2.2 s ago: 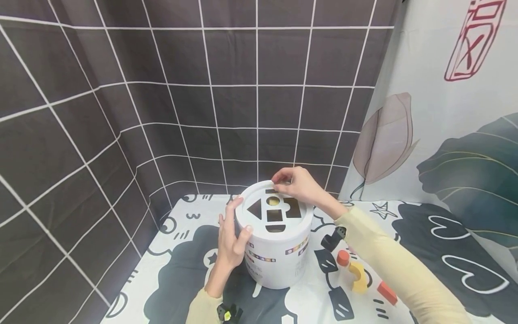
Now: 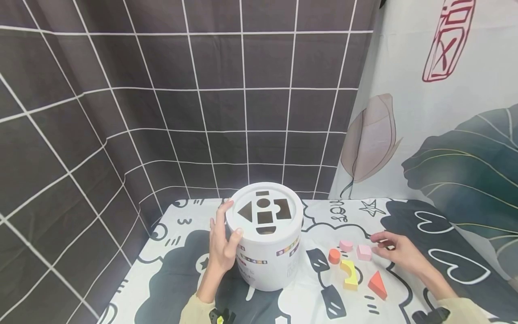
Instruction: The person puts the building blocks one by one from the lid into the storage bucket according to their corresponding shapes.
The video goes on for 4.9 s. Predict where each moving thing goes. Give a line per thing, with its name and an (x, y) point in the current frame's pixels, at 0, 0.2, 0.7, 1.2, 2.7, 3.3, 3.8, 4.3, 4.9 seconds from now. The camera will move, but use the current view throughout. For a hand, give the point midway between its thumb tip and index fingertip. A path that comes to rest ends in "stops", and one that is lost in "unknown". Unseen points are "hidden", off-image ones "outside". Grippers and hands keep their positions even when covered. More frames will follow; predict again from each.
pink cube block: (364, 252) (364, 252) (364, 252) (364, 251) (348, 213) (330, 201) (306, 200) (286, 203) (271, 209)
right hand: (377, 248) (376, 249) (373, 253) (373, 253) (356, 213) (338, 202) (314, 200) (294, 202) (280, 208)

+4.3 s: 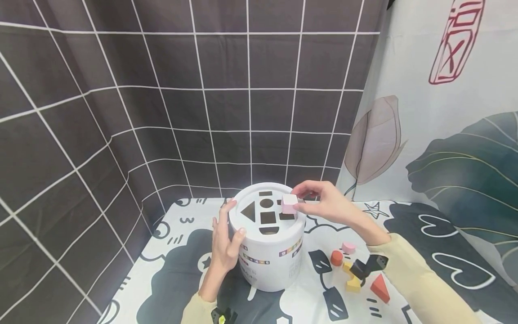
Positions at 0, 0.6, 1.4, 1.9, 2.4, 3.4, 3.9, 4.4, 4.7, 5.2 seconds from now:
pink cube block: (289, 203) (275, 209) (272, 229) hidden hidden hidden hidden hidden hidden hidden
right hand: (297, 203) (283, 209) (277, 213) (332, 211) (365, 233) (359, 246) (355, 248) (356, 251) (355, 251) (354, 243)

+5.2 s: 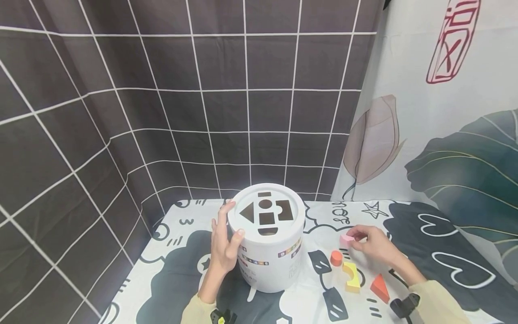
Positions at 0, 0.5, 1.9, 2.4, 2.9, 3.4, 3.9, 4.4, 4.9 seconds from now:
pink semicircle block: (346, 240) (343, 232) (321, 211) (304, 211) (288, 216) (272, 225) hidden hidden hidden
right hand: (353, 243) (349, 234) (329, 212) (312, 212) (296, 217) (279, 225) (278, 226) (330, 220) (364, 240)

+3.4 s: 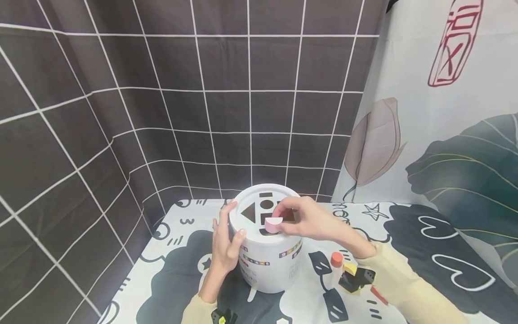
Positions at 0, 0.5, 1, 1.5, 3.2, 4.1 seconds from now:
red triangular block: (379, 295) (379, 295) (379, 295) (379, 295) (380, 289) (376, 272)
right hand: (281, 226) (280, 226) (331, 221) (365, 242) (385, 290) (381, 271)

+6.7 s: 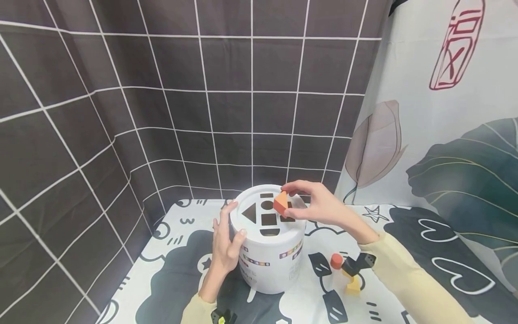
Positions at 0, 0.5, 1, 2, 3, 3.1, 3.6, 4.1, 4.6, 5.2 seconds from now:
red triangular block: (281, 203) (262, 204) (252, 208) hidden hidden hidden hidden hidden hidden hidden
yellow arch block: (353, 283) (353, 283) (353, 283) (353, 283) (353, 283) (353, 283) (352, 279) (352, 279) (356, 267) (355, 246)
right hand: (288, 202) (269, 203) (258, 206) (336, 219) (360, 278) (361, 280) (359, 283) (358, 282) (362, 269) (361, 247)

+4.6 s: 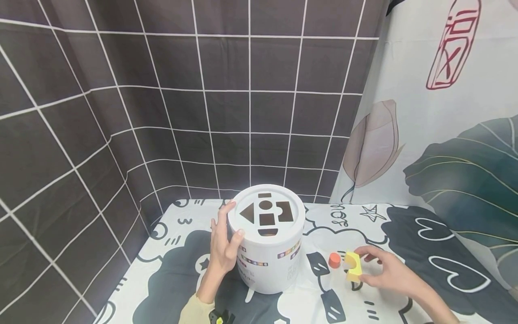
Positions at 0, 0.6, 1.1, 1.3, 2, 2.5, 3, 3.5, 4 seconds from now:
yellow arch block: (354, 266) (353, 246) (345, 227) (340, 219) (318, 207) (297, 203) (287, 206) hidden hidden
right hand: (360, 268) (359, 246) (352, 228) (347, 220) (326, 206) (305, 203) (294, 204) (305, 204) (338, 226)

